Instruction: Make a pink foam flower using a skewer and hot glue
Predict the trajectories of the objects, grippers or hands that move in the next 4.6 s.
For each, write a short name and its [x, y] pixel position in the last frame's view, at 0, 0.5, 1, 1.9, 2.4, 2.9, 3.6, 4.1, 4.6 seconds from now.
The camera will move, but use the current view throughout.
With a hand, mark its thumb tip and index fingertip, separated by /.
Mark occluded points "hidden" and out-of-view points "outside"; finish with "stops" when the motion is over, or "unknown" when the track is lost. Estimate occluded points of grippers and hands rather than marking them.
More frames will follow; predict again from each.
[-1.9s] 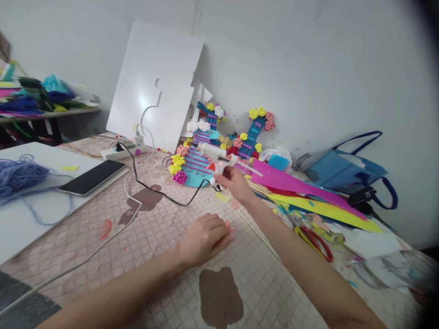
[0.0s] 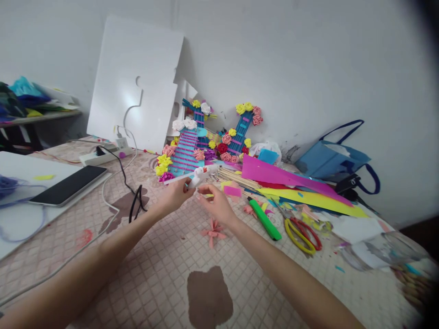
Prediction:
white hot glue gun: [200, 175] [204, 178] [208, 179] [203, 181] stops
wooden skewer: [246, 226] [246, 226] [246, 226] [246, 226] [247, 224] [244, 219] [233, 229] [228, 230] [229, 232]
left hand: [193, 190]/[191, 189] [196, 194]/[193, 194] [198, 191]/[197, 190] [190, 190]/[191, 182] [207, 233]/[206, 227] [205, 215]/[207, 213] [201, 216]/[204, 216] [201, 223]/[200, 222] [214, 235]/[212, 211]
right hand: [199, 197]/[200, 192] [236, 222]/[231, 220] [238, 225]/[234, 227] [234, 227]/[230, 226] [244, 225]/[242, 223] [244, 221]/[242, 220] [227, 234]/[226, 235] [221, 233]/[222, 238] [220, 234]/[222, 238]

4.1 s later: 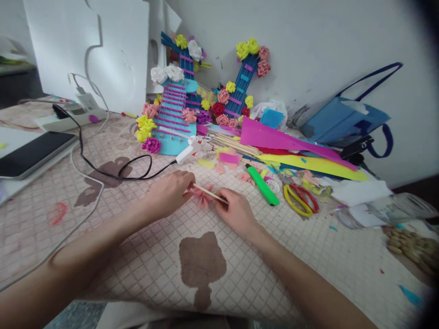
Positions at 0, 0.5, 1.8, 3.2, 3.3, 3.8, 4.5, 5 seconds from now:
wooden skewer: [219, 198] [221, 201] [210, 189] [209, 207] [209, 207] [210, 202] stops
left hand: [192, 192]/[191, 191] [207, 203]/[203, 178] [199, 198]/[197, 190] [193, 198]/[197, 200] [192, 198]/[197, 201] [183, 200]/[198, 199] [198, 204]/[200, 205] [200, 205]/[205, 203]
right hand: [214, 201]/[216, 206] [214, 202]/[215, 206] [208, 202]/[207, 186] [211, 208]/[208, 203] [211, 209]/[210, 207] [216, 204]/[212, 205] stops

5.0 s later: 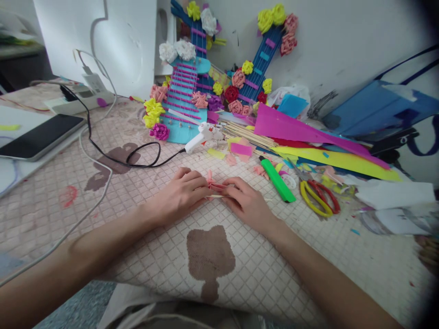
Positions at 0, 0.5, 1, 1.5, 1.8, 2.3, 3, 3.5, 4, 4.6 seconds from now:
wooden skewer: [219, 196] [218, 198] [257, 204] stops
left hand: [210, 198]/[214, 195] [210, 197]/[212, 196] [209, 195]/[208, 196] [208, 194]/[204, 197] [207, 193]/[203, 198] [207, 193]/[204, 196] [205, 195]/[203, 198] stops
right hand: [223, 198]/[220, 196] [222, 200]/[219, 196] [215, 196]/[209, 192] [215, 196]/[209, 192] [215, 197]/[208, 192] [213, 195]/[207, 192] [213, 196]/[207, 195] [213, 196]/[207, 196] [214, 197]/[211, 196] [211, 198]/[209, 200]

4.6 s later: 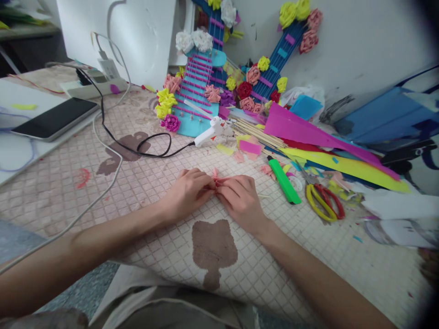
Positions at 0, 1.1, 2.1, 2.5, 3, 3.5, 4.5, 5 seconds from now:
pink foam flower: [217, 181] [219, 182] [218, 185] [218, 185] [217, 186] [218, 186] [218, 191] [217, 191]
right hand: [219, 192]/[216, 194] [219, 193]/[219, 194] [221, 194]/[220, 194] [221, 194]/[220, 195] [221, 195]/[221, 194] [216, 199]/[220, 203] stops

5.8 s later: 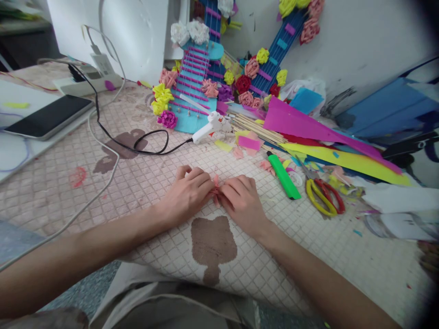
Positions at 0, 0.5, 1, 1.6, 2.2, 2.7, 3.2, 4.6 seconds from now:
white hot glue gun: [213, 122] [213, 122] [213, 122] [213, 122] [213, 122] [212, 124] [244, 120] [216, 188]
pink foam flower: [216, 188] [217, 188] [218, 188] [218, 189] [201, 193] [191, 193] [183, 194] [174, 192]
wooden skewer: [264, 197] [264, 197] [235, 193] [265, 187] hidden hidden hidden [238, 166]
left hand: [216, 191]/[212, 192] [215, 191]/[213, 192] [216, 191]/[211, 194] [215, 192]/[211, 195] [193, 198]/[199, 197] [184, 195]/[188, 199] [174, 198]/[184, 200] [158, 198]/[170, 205]
right hand: [219, 193]/[220, 197] [219, 191]/[220, 196] [233, 194]/[233, 195] [267, 189]/[266, 192] [217, 145]/[219, 146] [199, 127]/[205, 132] [227, 131]/[228, 122] [211, 203]/[222, 204]

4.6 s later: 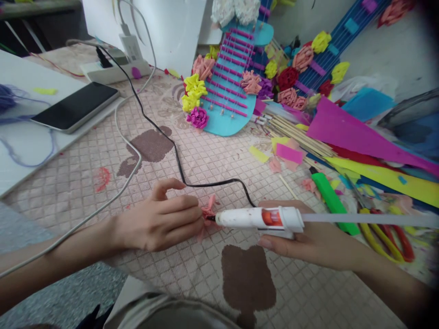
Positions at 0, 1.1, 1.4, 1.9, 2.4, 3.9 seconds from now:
white hot glue gun: [264, 220] [262, 222] [264, 223] [266, 222] [274, 222] [291, 120]
left hand: [190, 223]/[202, 229] [190, 221]/[206, 228] [195, 220]/[207, 223] [206, 220]/[206, 219] [207, 218]/[210, 206] [205, 214]/[207, 210]
right hand: [258, 240]/[266, 238] [256, 238]/[263, 241] [259, 239]/[265, 240] [260, 238]/[269, 242] [265, 237]/[274, 239] [276, 131]/[269, 141]

